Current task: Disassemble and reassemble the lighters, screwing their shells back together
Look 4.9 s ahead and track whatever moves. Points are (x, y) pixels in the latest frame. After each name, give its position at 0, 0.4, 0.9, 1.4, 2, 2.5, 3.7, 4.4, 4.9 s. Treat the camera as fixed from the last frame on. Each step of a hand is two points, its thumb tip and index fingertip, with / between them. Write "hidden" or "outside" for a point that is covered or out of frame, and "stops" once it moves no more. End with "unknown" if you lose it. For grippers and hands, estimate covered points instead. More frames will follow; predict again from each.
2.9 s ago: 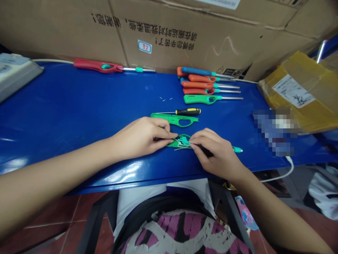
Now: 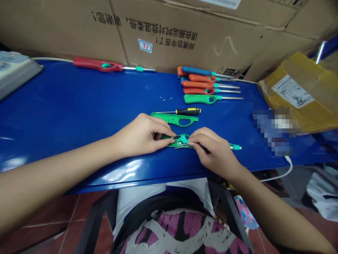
green lighter body with metal nozzle: (183, 142) (183, 142) (182, 142) (185, 142) (186, 141) (186, 142) (186, 140) (176, 136) (171, 129)
left hand: (174, 141)/(178, 139) (171, 141)/(175, 145) (171, 141)/(172, 146) (173, 147)/(183, 136) (172, 147)/(182, 142) (173, 148)/(183, 142) (173, 147)/(179, 144) (172, 138)/(173, 131) (165, 123)/(162, 120)
right hand: (191, 142)/(188, 146) (191, 145)/(188, 149) (193, 151)/(185, 150) (195, 152)/(187, 140) (200, 149)/(193, 142) (201, 152)/(194, 149) (200, 149)/(194, 148) (180, 140)/(178, 137) (178, 133)/(179, 134)

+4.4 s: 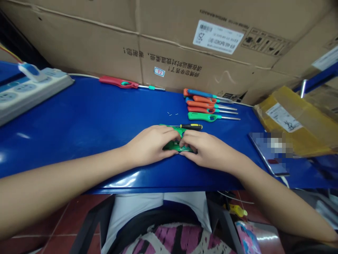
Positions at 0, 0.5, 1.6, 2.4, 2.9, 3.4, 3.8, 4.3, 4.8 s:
green lighter body with metal nozzle: (180, 148) (176, 141) (180, 145) (181, 142) stops
clear lighter gas tank: hidden hidden (165, 136) (174, 137) (174, 138) (173, 138) (173, 138) (171, 135) (170, 137)
left hand: (176, 150)/(178, 144) (171, 136)/(169, 133) (167, 139)/(165, 138) (176, 138)/(178, 140) (176, 140)/(178, 142) (176, 140)/(179, 141) (176, 140)/(180, 141) (173, 137)/(180, 135) (175, 140)/(181, 135)
right hand: (183, 152)/(182, 149) (182, 146)/(183, 146) (182, 141)/(186, 140) (184, 140)/(185, 140) (184, 140)/(185, 141) (183, 141)/(185, 141) (181, 140)/(184, 141) (181, 134)/(183, 139) (181, 137)/(181, 141)

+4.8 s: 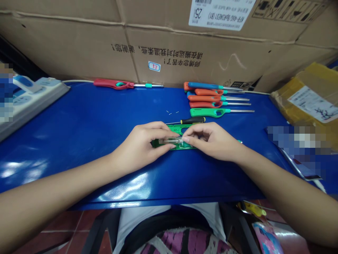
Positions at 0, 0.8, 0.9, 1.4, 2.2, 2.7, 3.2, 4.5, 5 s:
green lighter body with metal nozzle: (183, 146) (183, 146) (183, 146) (182, 145) (177, 145) (184, 143) (189, 144) (187, 144) (186, 147)
green lighter shell half: (177, 129) (177, 129) (177, 129) (177, 129) (177, 129) (177, 129) (177, 129) (178, 131) (178, 140)
left hand: (175, 145)/(181, 138) (174, 140)/(179, 135) (174, 140)/(179, 135) (172, 145)/(176, 141) (171, 147)/(171, 145) (172, 147)/(176, 139) (171, 152)/(186, 150) (166, 134)/(171, 126) (169, 149)/(173, 133)
right hand: (182, 140)/(183, 144) (184, 140)/(183, 142) (184, 140)/(183, 143) (186, 139)/(182, 141) (177, 144)/(176, 141) (201, 144)/(194, 140) (206, 161)/(195, 149) (192, 133)/(192, 134) (192, 131)/(186, 129)

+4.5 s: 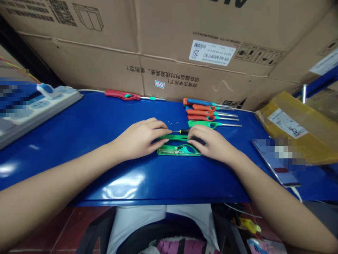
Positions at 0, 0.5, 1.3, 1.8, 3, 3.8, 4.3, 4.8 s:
green lighter body with metal nozzle: (185, 150) (184, 153) (182, 152) (181, 153) (183, 145) (181, 142) (180, 145) (164, 125)
green lighter shell half: (178, 138) (178, 145) (178, 148) (177, 150) (180, 143) (178, 140) (179, 144) (160, 124)
left hand: (168, 141)/(172, 134) (170, 153)/(173, 140) (168, 155)/(170, 147) (168, 157)/(169, 149) (170, 146)/(163, 147) (176, 145)/(180, 139) (174, 149)/(180, 146) (160, 121)/(159, 125)
right hand: (189, 141)/(189, 142) (190, 139)/(184, 137) (187, 156)/(185, 147) (186, 156)/(185, 147) (187, 148)/(185, 144) (187, 146)/(179, 139) (187, 148)/(181, 144) (211, 128)/(209, 126)

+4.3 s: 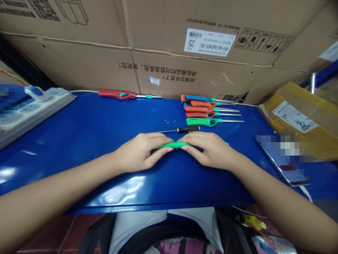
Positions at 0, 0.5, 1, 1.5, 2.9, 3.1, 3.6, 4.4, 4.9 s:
green lighter body with metal nozzle: (177, 145) (161, 125) (174, 138) (175, 141) (181, 145) (180, 146) (183, 147) (182, 149) (186, 148)
green lighter shell half: (175, 145) (156, 124) (170, 138) (170, 141) (178, 143) (177, 143) (179, 147) (178, 148) (181, 147)
black and yellow screwdriver: (183, 130) (183, 130) (183, 130) (183, 130) (183, 130) (183, 130) (183, 130) (185, 124) (201, 111)
left hand: (171, 150)/(177, 147) (154, 121)/(154, 125) (171, 133)/(165, 148) (171, 140)/(169, 146) (172, 149)/(174, 140) (174, 151)/(172, 147) (170, 153)/(172, 145) (166, 155)/(166, 148) (172, 153)/(171, 141)
right hand: (185, 148)/(179, 144) (211, 126)/(209, 123) (192, 141)/(189, 138) (191, 144)/(188, 142) (183, 152)/(185, 148) (182, 149)/(183, 148) (190, 135)/(186, 134) (193, 130)/(189, 126) (215, 107)/(210, 112)

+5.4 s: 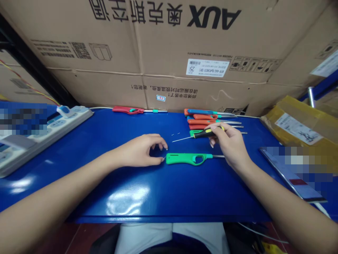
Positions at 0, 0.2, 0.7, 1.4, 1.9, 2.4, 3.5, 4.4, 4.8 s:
black and yellow screwdriver: (200, 134) (200, 133) (197, 134) (190, 142) (188, 142) (190, 136) (200, 132) stops
left hand: (163, 158)/(167, 151) (165, 155)/(168, 154) (164, 144)/(164, 148) (168, 139)/(168, 142) (167, 141)/(168, 143) (168, 139)/(167, 141) (171, 138)/(169, 135) (172, 141)/(169, 140) (172, 141)/(168, 141)
right hand: (210, 126)/(207, 129) (209, 125)/(207, 129) (204, 126)/(202, 131) (197, 134)/(195, 139) (194, 148)/(190, 142) (197, 133)/(194, 134) (208, 128)/(208, 128) stops

